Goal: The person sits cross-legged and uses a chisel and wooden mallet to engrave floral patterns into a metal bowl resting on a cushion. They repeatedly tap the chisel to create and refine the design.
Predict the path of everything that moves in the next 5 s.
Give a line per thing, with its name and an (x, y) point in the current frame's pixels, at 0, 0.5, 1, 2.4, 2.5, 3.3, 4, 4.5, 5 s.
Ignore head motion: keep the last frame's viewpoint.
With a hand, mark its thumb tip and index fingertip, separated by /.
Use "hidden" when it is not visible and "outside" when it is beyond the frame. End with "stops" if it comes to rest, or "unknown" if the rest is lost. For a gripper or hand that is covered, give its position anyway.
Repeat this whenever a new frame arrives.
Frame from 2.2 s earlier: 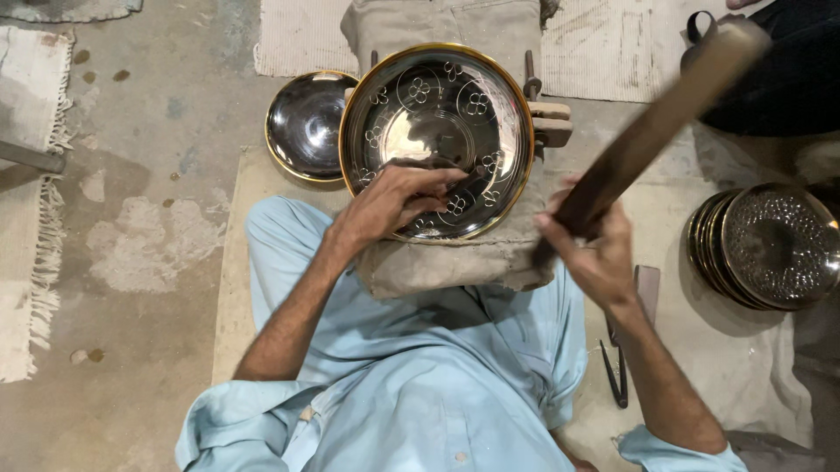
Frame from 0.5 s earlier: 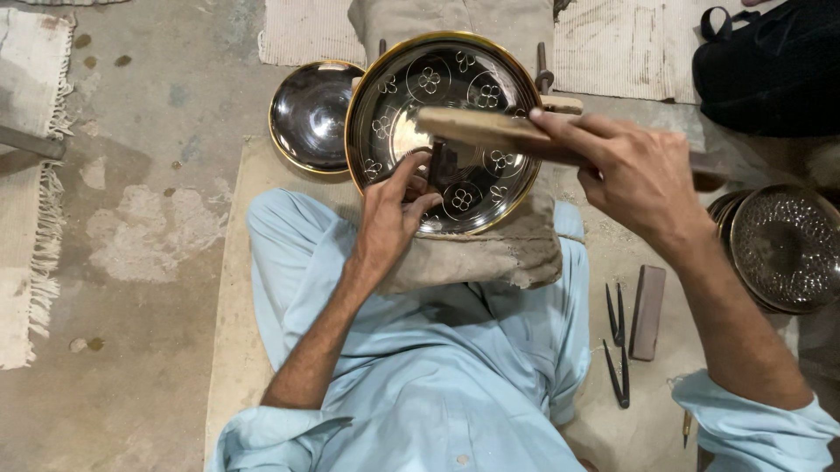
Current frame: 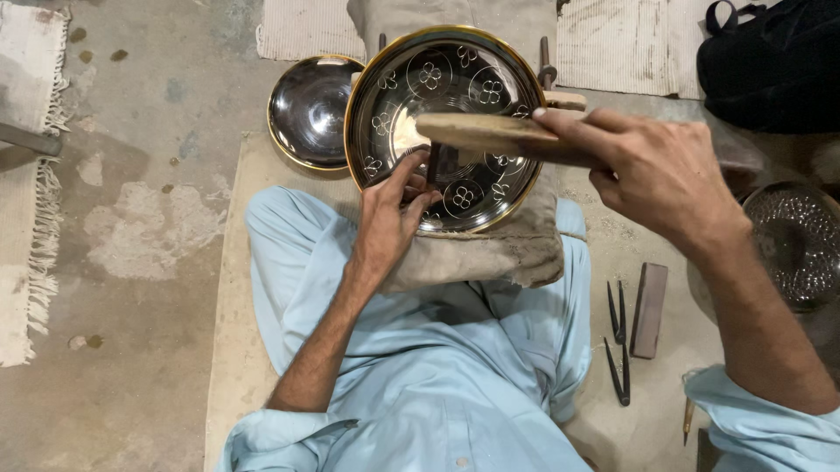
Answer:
long wooden mallet stick: (571, 144) (563, 150) (534, 119) (550, 127) (537, 79) (584, 96) (571, 179) (705, 143) (613, 108)
small dark metal chisel: (433, 165) (435, 164) (415, 170) (432, 163) (435, 161) (448, 164) (458, 170) (426, 145) (469, 136)
left hand: (436, 193)/(431, 151) (442, 196)/(433, 155) (434, 192)/(407, 156) (441, 192)/(428, 151) (442, 193)/(429, 149) (447, 198)/(444, 151) (450, 204)/(463, 160) (437, 174)/(421, 119) (468, 166)/(473, 120)
right hand: (592, 169)/(549, 123) (599, 184)/(550, 132) (574, 145)/(530, 84) (576, 135)/(537, 97) (574, 148)/(557, 81) (607, 167)/(609, 106) (604, 207)/(592, 170) (600, 219)/(621, 196) (582, 204)/(605, 176)

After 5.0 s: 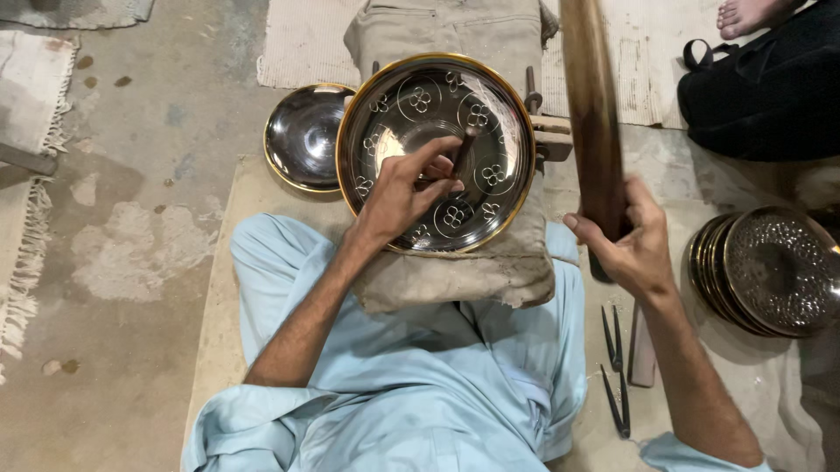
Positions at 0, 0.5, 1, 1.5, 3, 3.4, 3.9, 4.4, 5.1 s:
long wooden mallet stick: (595, 131) (617, 139) (595, 156) (608, 164) (594, 198) (597, 177) (563, 116) (572, 167) (583, 222)
small dark metal chisel: (461, 156) (479, 163) (481, 161) (480, 160) (479, 180) (473, 166) (446, 155) (468, 168) (486, 190)
left hand: (460, 185)/(464, 141) (464, 192)/(479, 148) (462, 194)/(479, 151) (463, 194)/(478, 151) (451, 199)/(483, 171) (450, 197)/(471, 155) (442, 188)/(441, 143) (457, 195)/(471, 152) (464, 207)/(494, 176)
right hand: (568, 220)/(590, 195) (583, 204)/(613, 183) (612, 199)/(623, 159) (600, 206)/(617, 172) (593, 241)/(609, 189) (593, 216)/(613, 165) (590, 173)/(591, 94) (587, 220)/(597, 156) (582, 254)/(591, 225)

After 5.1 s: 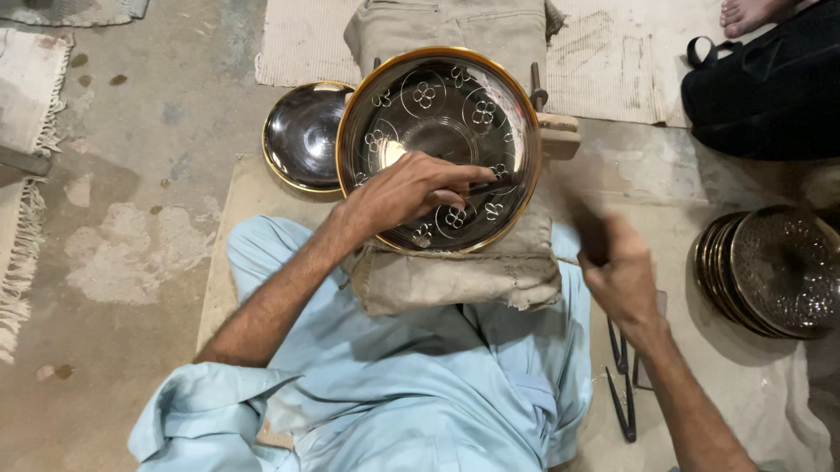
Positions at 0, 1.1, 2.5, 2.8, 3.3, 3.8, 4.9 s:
long wooden mallet stick: (587, 220) (604, 259) (572, 168) (572, 131) (544, 125) (556, 129) (560, 197)
small dark metal chisel: (488, 187) (490, 221) (462, 174) (446, 160) (423, 160) (413, 157) (475, 178)
left hand: (465, 205)/(496, 173) (462, 209)/(495, 209) (445, 196)/(459, 158) (438, 190)/(441, 149) (433, 187)/(419, 151) (430, 189)/(410, 154) (458, 206)/(480, 163)
right hand: (585, 253)/(595, 224) (584, 229)/(598, 229) (590, 208)/(602, 168) (582, 181)/(608, 116) (579, 148)/(548, 89) (587, 145)/(537, 94) (588, 226)/(587, 189)

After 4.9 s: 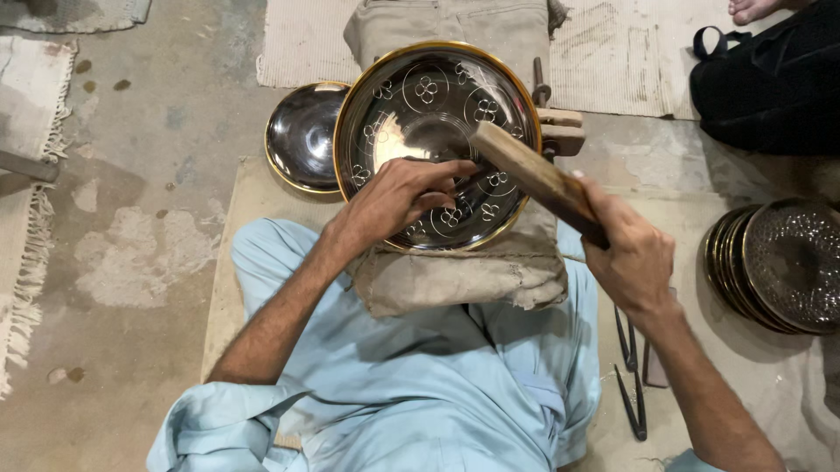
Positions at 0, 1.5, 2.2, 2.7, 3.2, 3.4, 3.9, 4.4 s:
long wooden mallet stick: (558, 194) (588, 190) (560, 127) (529, 121) (555, 142) (552, 146) (565, 177) (555, 183)
small dark metal chisel: (470, 177) (466, 186) (439, 169) (408, 164) (416, 167) (438, 164) (451, 174) (456, 183)
left hand: (453, 206)/(475, 162) (439, 210)/(463, 171) (433, 198)/(433, 155) (422, 192)/(403, 153) (428, 196)/(415, 159) (438, 199)/(436, 152) (441, 202)/(448, 156) (442, 210)/(455, 168)
right hand: (588, 223)/(585, 186) (586, 217)/(600, 186) (585, 187)/(583, 127) (570, 155)/(555, 132) (587, 156)/(541, 118) (602, 187)/(576, 124) (601, 207)/(583, 159) (589, 213)/(578, 167)

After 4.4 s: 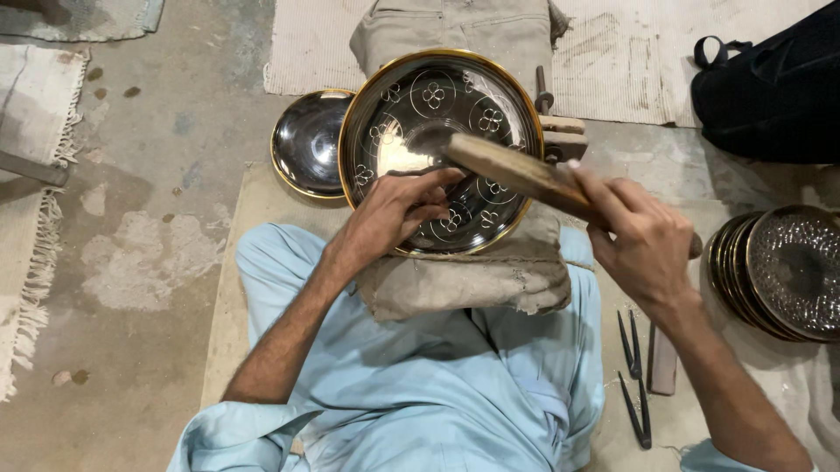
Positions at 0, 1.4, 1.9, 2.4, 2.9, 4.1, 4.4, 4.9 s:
long wooden mallet stick: (558, 189) (557, 234) (573, 197) (554, 135) (551, 137) (561, 171) (570, 156) (576, 165)
small dark metal chisel: (459, 187) (477, 214) (462, 193) (436, 177) (415, 179) (446, 180) (450, 175) (460, 185)
left hand: (446, 215)/(459, 173) (445, 227)/(481, 201) (436, 217)/(460, 180) (427, 207)/(430, 161) (422, 205)/(413, 165) (441, 212)/(445, 165) (441, 211)/(445, 163) (445, 215)/(457, 171)
right hand: (591, 219)/(580, 174) (581, 253)/(586, 229) (595, 231)/(601, 185) (583, 187)/(583, 126) (575, 157)/(538, 117) (602, 200)/(580, 152) (604, 202)/(593, 139) (592, 211)/(602, 155)

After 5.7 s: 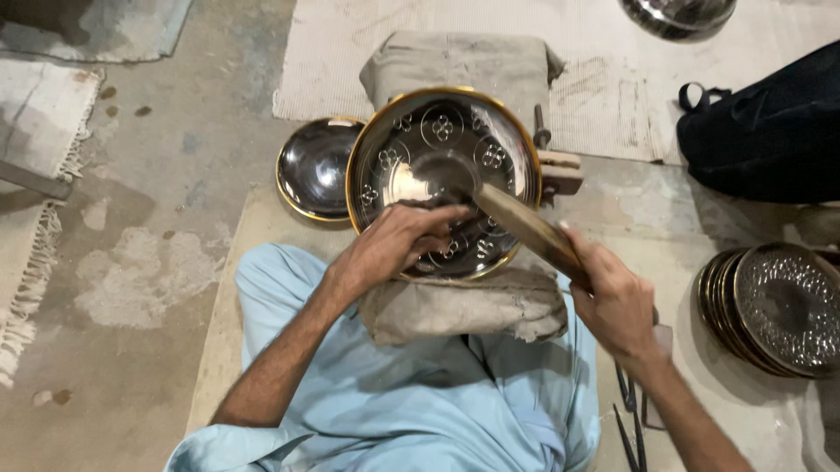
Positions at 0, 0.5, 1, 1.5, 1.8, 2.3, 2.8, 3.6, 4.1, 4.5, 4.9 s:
long wooden mallet stick: (551, 244) (549, 259) (564, 221) (564, 184) (554, 187) (562, 177) (574, 197) (553, 192) (560, 203) (579, 203) (553, 245)
small dark metal chisel: (465, 220) (473, 227) (453, 202) (439, 200) (430, 200) (414, 198) (441, 198) (443, 200) (446, 201) (453, 204) (469, 223)
left hand: (446, 247)/(470, 207) (435, 249)/(474, 224) (438, 234)/(448, 191) (434, 232)/(439, 187) (429, 232)/(428, 192) (424, 230)/(407, 191) (439, 231)/(436, 182) (437, 231)/(440, 183) (441, 235)/(442, 190) (444, 239)/(456, 195) (444, 248)/(472, 210)
right hand: (581, 285)/(574, 231) (571, 293)/(574, 250) (587, 255)/(586, 202) (582, 241)/(572, 177) (586, 217)/(547, 170) (585, 191)/(526, 160) (603, 220)/(558, 172) (592, 224)/(561, 170) (593, 243)/(564, 186) (590, 244)/(598, 189) (583, 285)/(585, 239)

